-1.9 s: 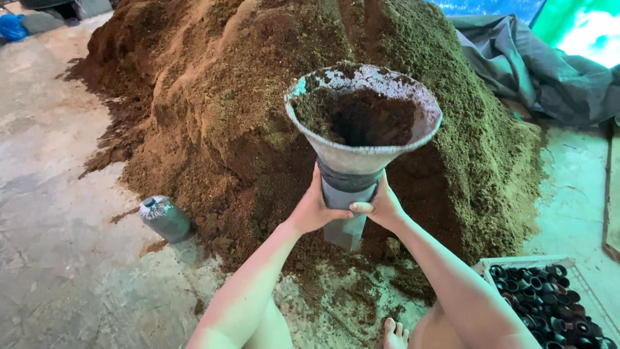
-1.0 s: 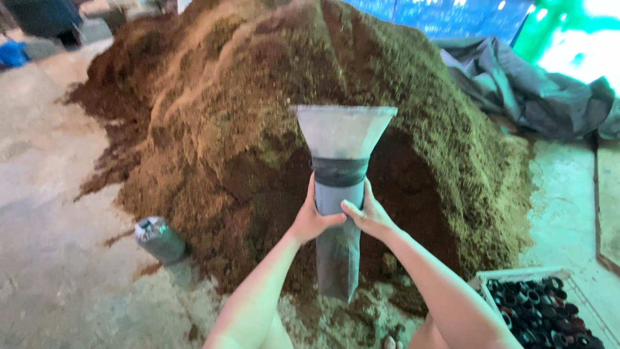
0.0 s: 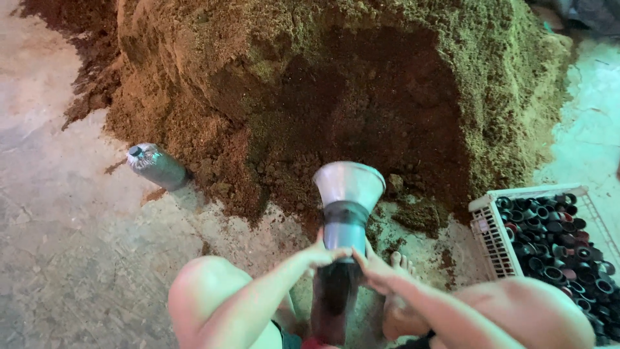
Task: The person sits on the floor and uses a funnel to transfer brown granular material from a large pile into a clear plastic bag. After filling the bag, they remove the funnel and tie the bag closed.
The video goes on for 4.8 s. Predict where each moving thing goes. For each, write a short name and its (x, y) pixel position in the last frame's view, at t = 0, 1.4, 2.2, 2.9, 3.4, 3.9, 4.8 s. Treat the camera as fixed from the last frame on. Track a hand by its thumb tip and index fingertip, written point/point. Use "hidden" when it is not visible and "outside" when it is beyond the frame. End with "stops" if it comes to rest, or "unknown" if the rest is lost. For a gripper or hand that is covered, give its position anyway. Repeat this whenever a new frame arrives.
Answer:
gray funnel with taped pipe neck: (347, 206) (350, 120) (343, 108) (345, 80) (358, 66) (362, 89) (334, 130)
clear plastic bag of brown material: (334, 301) (343, 196) (337, 188) (338, 188) (335, 182) (334, 195) (334, 210)
left hand: (353, 252)/(320, 227) (356, 150)/(332, 139) (350, 152)/(321, 121) (356, 162)/(304, 102) (354, 159)/(308, 95) (356, 170)/(317, 111) (342, 195)/(307, 153)
right hand: (352, 248)/(361, 233) (346, 154)/(360, 142) (340, 147)/(359, 119) (349, 153)/(369, 96) (347, 145)/(373, 78) (341, 154)/(369, 101) (324, 178)/(343, 146)

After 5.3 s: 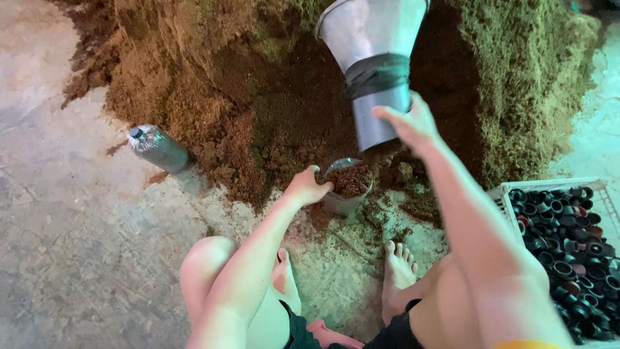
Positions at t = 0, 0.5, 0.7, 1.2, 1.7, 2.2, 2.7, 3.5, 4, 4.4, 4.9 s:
gray funnel with taped pipe neck: (376, 66) (396, 151) (395, 139) (398, 142) stops
clear plastic bag of brown material: (345, 189) (338, 183) (337, 179) (341, 178) (340, 187) stops
left hand: (333, 185)/(318, 170) (318, 174)/(315, 168) (316, 168)/(311, 162) (326, 168)/(318, 164) (323, 180)/(306, 192) (316, 181)/(312, 191) (315, 177)/(307, 180) (323, 190)/(316, 195) (324, 187)/(321, 190) (317, 184)/(314, 191) (322, 190)/(316, 203)
right hand: (365, 112)/(391, 100) (407, 175)/(417, 138) (410, 153)/(393, 123) (382, 154)/(376, 147) (371, 161)/(380, 171) (356, 167)/(363, 173) (370, 164)/(370, 164) (380, 189)/(371, 181) (375, 174)/(370, 178) (372, 165)/(374, 168) (363, 168)/(371, 181)

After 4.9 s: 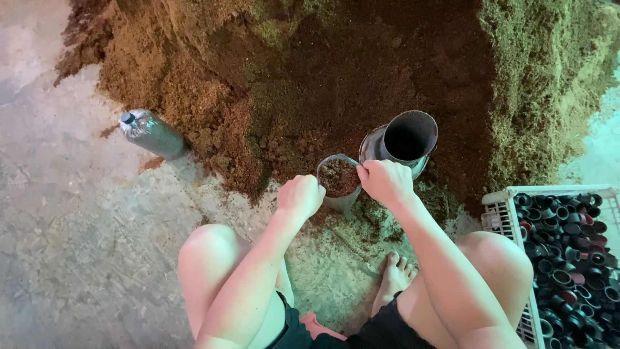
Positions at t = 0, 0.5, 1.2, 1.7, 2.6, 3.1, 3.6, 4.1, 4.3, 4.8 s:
clear plastic bag of brown material: (339, 184) (343, 184) (345, 187) (349, 174) (341, 184) (339, 184) (351, 166) (351, 201) (353, 199) (353, 205)
left hand: (319, 189)/(312, 201) (319, 179)/(314, 184) (327, 184)/(321, 201) (321, 157)/(324, 179) (322, 184)/(322, 193) (325, 176)/(324, 189) (313, 146)/(312, 184) (329, 189)/(328, 209) (350, 204)/(342, 221) (351, 203)/(340, 220)
right hand: (363, 167)/(370, 182) (368, 181)/(382, 196) (364, 173)/(377, 189) (380, 158)/(388, 178) (365, 179)/(375, 193) (353, 174)/(363, 188) (392, 145)/(400, 186) (374, 191)/(378, 207) (376, 193)/(382, 216) (372, 199)/(381, 209)

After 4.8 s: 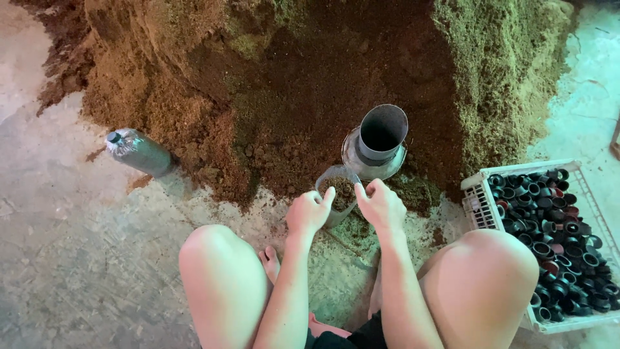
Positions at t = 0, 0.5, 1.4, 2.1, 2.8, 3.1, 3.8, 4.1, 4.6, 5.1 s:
clear plastic bag of brown material: (338, 195) (333, 193) (333, 199) (331, 208) (331, 204) (335, 203) (332, 211) (331, 206) (332, 210) (327, 212)
left hand: (336, 193)/(327, 211) (310, 181)/(320, 200) (333, 209)/(327, 220) (310, 204)/(317, 216) (307, 200)/(315, 209) (324, 197)/(319, 213) (314, 202)/(317, 210) (302, 196)/(312, 212) (311, 203)/(318, 221) (304, 202)/(310, 213)
right hand: (355, 187)/(366, 197) (359, 180)/(352, 196) (347, 184)/(356, 192) (356, 197)/(349, 214) (353, 194)/(352, 215) (345, 192)/(360, 203) (350, 197)/(355, 221) (357, 190)/(355, 218) (356, 196)/(354, 221) (347, 212)/(351, 226)

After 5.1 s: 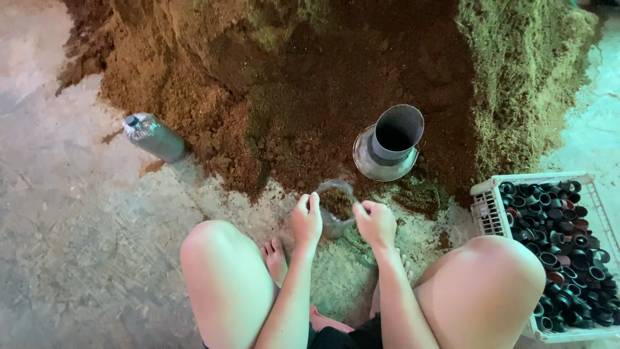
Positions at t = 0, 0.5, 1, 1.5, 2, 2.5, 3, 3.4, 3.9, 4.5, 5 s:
clear plastic bag of brown material: (336, 207) (339, 207) (342, 201) (337, 203) (346, 206) (354, 208) (341, 210) stops
left hand: (314, 196)/(319, 207) (327, 202)/(328, 210) (322, 191)/(321, 215) (317, 194)/(312, 200) (333, 197)/(321, 194) (350, 209)/(349, 209) (333, 205)/(334, 206) (340, 211)/(339, 210) (346, 222)/(333, 176) (342, 207)/(341, 204) (339, 211)/(336, 205)
right hand: (356, 208)/(359, 223) (361, 195)/(358, 214) (367, 191)/(364, 216) (361, 193)/(364, 220) (367, 201)/(371, 217) (367, 200)/(370, 210) (353, 209)/(359, 210) (345, 220)/(342, 192) (347, 203)/(351, 205) (345, 214)/(352, 186) (342, 208)/(341, 205)

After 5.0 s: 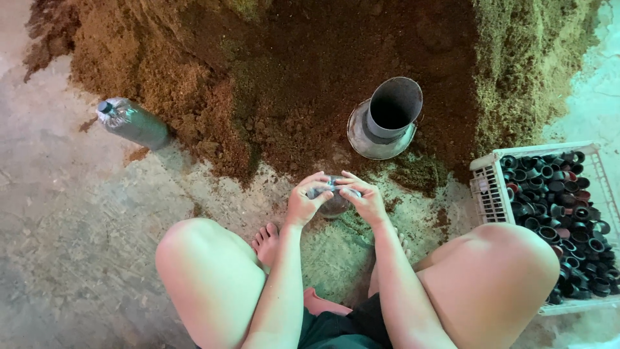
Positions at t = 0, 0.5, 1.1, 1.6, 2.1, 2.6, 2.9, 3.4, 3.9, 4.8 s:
left hand: (333, 194)/(331, 188) (335, 194)/(332, 189) (336, 189)/(333, 189) (334, 191)/(330, 192) (339, 184)/(333, 187) (339, 187)/(333, 192) (338, 183)/(333, 190) (335, 189)/(331, 191) (332, 194)/(333, 180) (314, 188)/(312, 192)
right hand: (337, 191)/(335, 188) (330, 201)/(332, 188) (333, 188)/(333, 187) (331, 193)/(333, 190) (335, 186)/(336, 186) (337, 188)/(337, 189) (336, 184)/(337, 185) (336, 189)/(335, 187) (347, 213)/(336, 191) (369, 197)/(372, 198)

